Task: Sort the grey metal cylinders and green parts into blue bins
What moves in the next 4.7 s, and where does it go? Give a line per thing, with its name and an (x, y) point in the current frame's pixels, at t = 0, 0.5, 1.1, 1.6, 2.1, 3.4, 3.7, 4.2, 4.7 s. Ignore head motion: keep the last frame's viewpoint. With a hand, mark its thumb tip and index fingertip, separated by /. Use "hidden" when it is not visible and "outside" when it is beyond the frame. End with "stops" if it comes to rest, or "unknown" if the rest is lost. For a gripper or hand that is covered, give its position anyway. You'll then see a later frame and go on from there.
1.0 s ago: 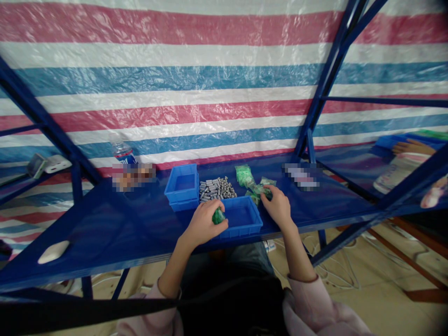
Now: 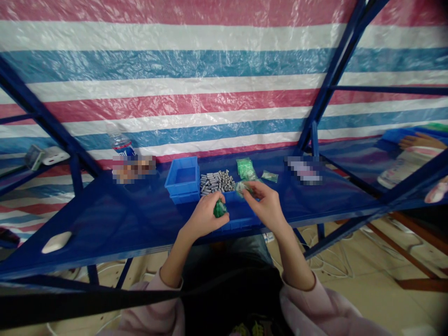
small clear green packet: (242, 188) (234, 198) (232, 205) hidden hidden hidden hidden hidden hidden
left hand: (226, 213)/(225, 206) (226, 213)/(227, 206) (226, 214)/(227, 201) (231, 216)/(230, 203) (232, 218)/(230, 205) stops
right hand: (244, 189)/(242, 186) (236, 200)/(234, 194) (235, 205)/(232, 203) (231, 205)/(232, 210) (228, 206)/(229, 213) (274, 183)/(275, 177) (273, 183)/(267, 174) (278, 183)/(275, 180) (276, 175)/(273, 175)

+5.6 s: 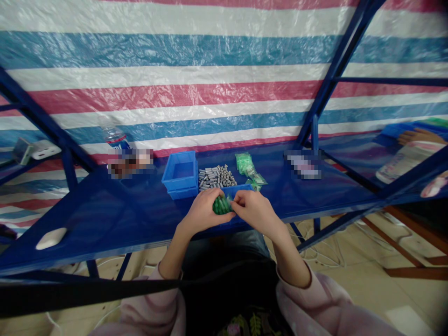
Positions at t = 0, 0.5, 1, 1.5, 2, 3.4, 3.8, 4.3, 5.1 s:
small clear green packet: (256, 179) (256, 179) (256, 179) (256, 178) (254, 181) (227, 202) hidden hidden hidden
right hand: (234, 202)/(235, 208) (231, 201)/(226, 199) (231, 203)/(224, 186) (255, 176)/(251, 166) (256, 184)/(253, 177) (234, 203)/(233, 207) (235, 205)/(234, 210) (235, 207)/(236, 215) (233, 205)/(231, 213)

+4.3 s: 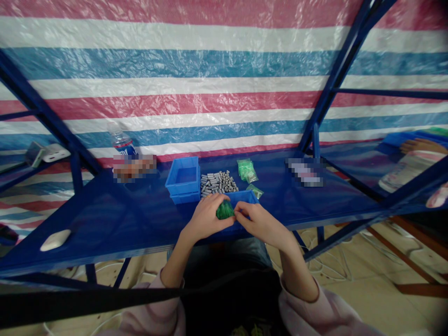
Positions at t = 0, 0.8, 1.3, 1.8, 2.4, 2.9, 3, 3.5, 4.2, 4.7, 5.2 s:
small clear green packet: (255, 191) (255, 191) (255, 189) (260, 187) (247, 198) (238, 208) (237, 208) (234, 208) (236, 210) (238, 211) hidden
right hand: (237, 213)/(238, 221) (236, 211)/(233, 219) (253, 191)/(255, 183) (259, 188)/(261, 181) (247, 193)/(250, 189) (237, 203)/(235, 190) (237, 203)/(236, 190) (234, 204)/(233, 201) (237, 203)/(238, 202) (242, 202)/(239, 200) (241, 208)/(234, 205)

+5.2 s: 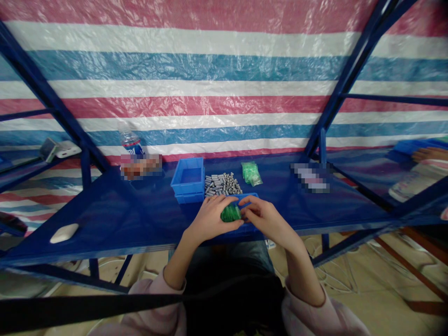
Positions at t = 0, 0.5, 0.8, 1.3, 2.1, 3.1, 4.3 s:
small clear green packet: (255, 180) (255, 180) (255, 180) (257, 177) (263, 178) (248, 204) hidden
left hand: (242, 222)/(239, 203) (244, 218)/(243, 218) (247, 217)/(241, 220) (245, 215)/(244, 220) (248, 217)/(242, 219) (241, 219)/(239, 209) (245, 219)/(244, 214)
right hand: (245, 211)/(238, 207) (246, 205)/(243, 205) (258, 188)/(252, 180) (254, 192)/(249, 179) (273, 182)/(267, 178) (258, 203)/(248, 198) (247, 214)/(242, 214)

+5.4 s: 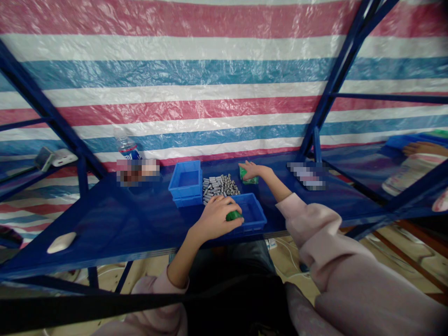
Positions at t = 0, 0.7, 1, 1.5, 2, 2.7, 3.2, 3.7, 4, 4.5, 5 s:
pile of green packets: (249, 175) (256, 186) stops
left hand: (244, 219)/(242, 217) (244, 219)/(242, 217) (244, 219)/(242, 217) (244, 219)/(242, 217) (244, 218)/(240, 217) (239, 217)/(238, 214) (245, 220)/(240, 202) (251, 224)/(239, 215) (250, 224)/(241, 213) (253, 223)/(241, 218) (252, 220)/(241, 218)
right hand: (244, 182)/(237, 165) (254, 191)/(239, 177) (255, 196)/(241, 175) (267, 200)/(256, 181) (270, 195)/(257, 185) (244, 210)/(232, 200) (244, 217)/(231, 191) (246, 220)/(232, 190) (244, 217)/(231, 190) (263, 191)/(249, 175) (265, 202)/(260, 189)

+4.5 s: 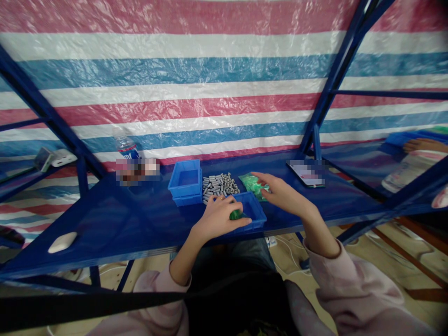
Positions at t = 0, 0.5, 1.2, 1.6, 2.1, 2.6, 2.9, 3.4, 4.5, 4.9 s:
small clear green packet: (266, 193) (266, 192) (264, 184) (258, 189) (240, 210) hidden hidden hidden hidden hidden
left hand: (253, 221)/(241, 216) (252, 218)/(241, 216) (249, 217)/(240, 216) (248, 217)/(240, 215) (247, 216)/(239, 214) (247, 217)/(241, 204) (250, 219)/(242, 204) (249, 221)/(243, 210) (250, 222)/(240, 216) (250, 222)/(241, 216)
right hand: (263, 190)/(248, 174) (265, 201)/(259, 188) (272, 183)/(268, 186) (261, 185)/(258, 190) (247, 205)/(236, 199) (245, 205)/(236, 188) (243, 206)/(235, 185) (242, 210)/(233, 184) (255, 193)/(248, 185) (257, 189)/(254, 187)

